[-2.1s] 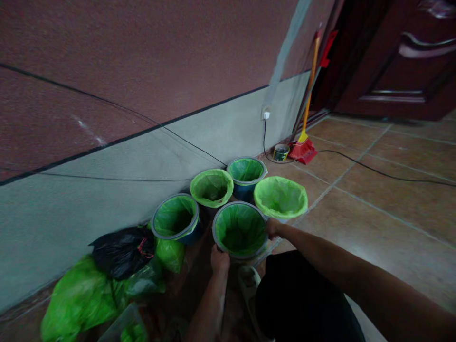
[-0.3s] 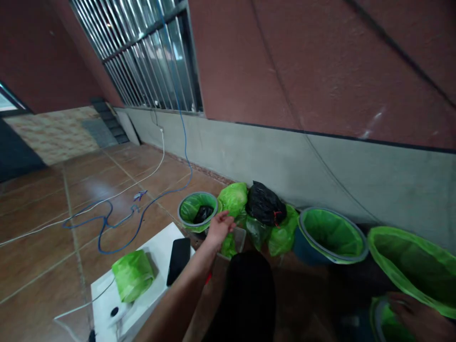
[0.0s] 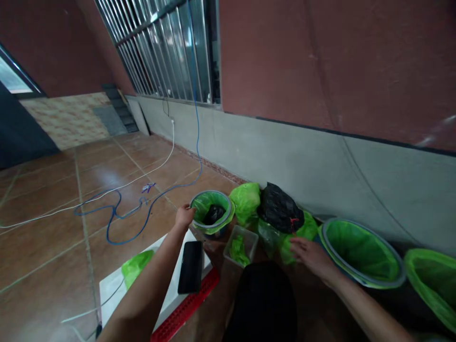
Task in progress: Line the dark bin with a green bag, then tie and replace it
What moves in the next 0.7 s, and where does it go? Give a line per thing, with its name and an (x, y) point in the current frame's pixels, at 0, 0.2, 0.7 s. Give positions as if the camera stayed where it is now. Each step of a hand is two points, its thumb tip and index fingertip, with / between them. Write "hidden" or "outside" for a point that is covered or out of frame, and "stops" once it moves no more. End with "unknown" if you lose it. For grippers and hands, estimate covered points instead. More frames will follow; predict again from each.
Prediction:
dark blue bin: (215, 232) (213, 228) (211, 223)
right hand: (292, 247)/(287, 244) (237, 227)/(237, 227) (221, 218)/(220, 217)

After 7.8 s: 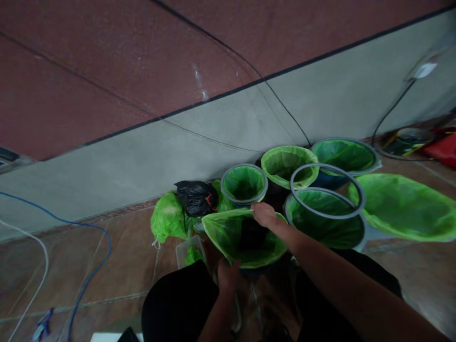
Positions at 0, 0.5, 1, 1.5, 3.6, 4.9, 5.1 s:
green drawstring bag with dark trash: (244, 237) (244, 237) (254, 246) (247, 248) (247, 238) (251, 243) (251, 244)
right hand: (254, 213)/(252, 214) (253, 201)/(250, 204) (248, 190)/(248, 197) (229, 223)/(233, 230) (230, 199)/(230, 204) (249, 219)/(242, 219) (244, 225)/(242, 227)

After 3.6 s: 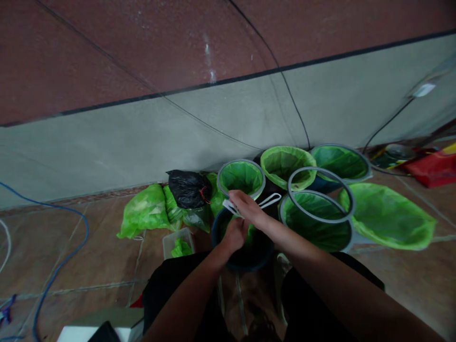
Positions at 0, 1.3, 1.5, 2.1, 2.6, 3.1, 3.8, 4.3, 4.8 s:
right hand: (230, 194)/(228, 199) (246, 216)/(238, 215) (240, 222)/(237, 224) (244, 217)/(239, 220) (240, 208)/(247, 215) (253, 198)/(258, 208) (234, 207)/(244, 215) (240, 216)/(235, 220) (241, 214)/(241, 217)

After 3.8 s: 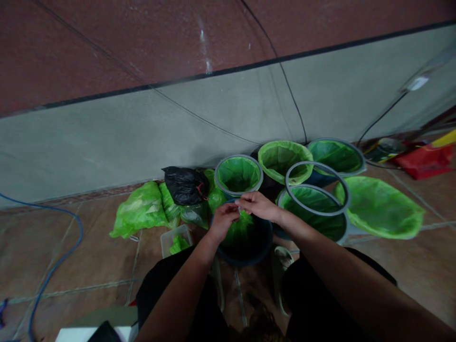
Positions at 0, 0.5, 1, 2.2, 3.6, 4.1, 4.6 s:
green drawstring bag with dark trash: (241, 228) (241, 232) (241, 227) (245, 230) (244, 238) (236, 222) (159, 193)
left hand: (244, 214)/(241, 211) (241, 209)/(240, 212) (239, 209)/(235, 210) (236, 212)/(238, 208) (248, 240)/(240, 217) (233, 204)/(233, 207) (134, 181)/(156, 178)
right hand: (233, 203)/(243, 211) (239, 212)/(234, 216) (240, 209)/(239, 212) (239, 213)/(238, 216) (243, 219)/(241, 224) (240, 197)/(239, 183) (232, 200)/(224, 203)

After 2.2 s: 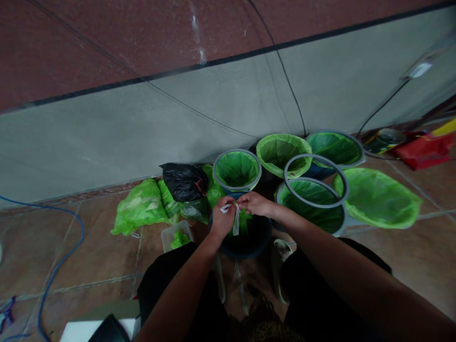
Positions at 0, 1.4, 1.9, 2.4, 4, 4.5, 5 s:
green drawstring bag with dark trash: (244, 224) (237, 233) (218, 223) (137, 191) (158, 194) (147, 193) (172, 190)
filled bright green trash bag: (139, 206) (139, 206) (139, 206) (139, 206) (139, 206) (95, 191) (157, 202)
left hand: (234, 206)/(236, 203) (247, 233)/(239, 211) (231, 199)/(232, 202) (128, 178)/(151, 174) unknown
right hand: (238, 207)/(237, 211) (242, 214)/(240, 219) (238, 191)/(237, 177) (230, 195)/(223, 198) (180, 193)/(170, 181) (162, 178)/(159, 181) (190, 174)/(190, 173)

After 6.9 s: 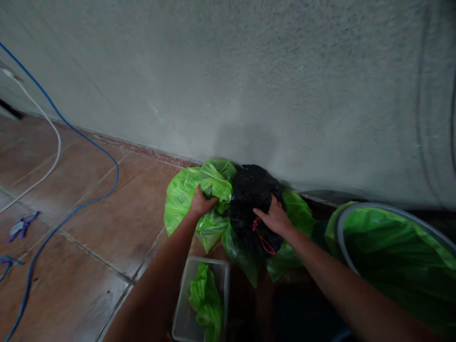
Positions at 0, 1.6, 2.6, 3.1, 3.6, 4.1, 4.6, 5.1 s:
green drawstring bag with dark trash: (216, 195) (226, 198) stops
black trash bag with red tie: (255, 202) (266, 209) stops
right hand: (255, 210)/(268, 194) outside unknown

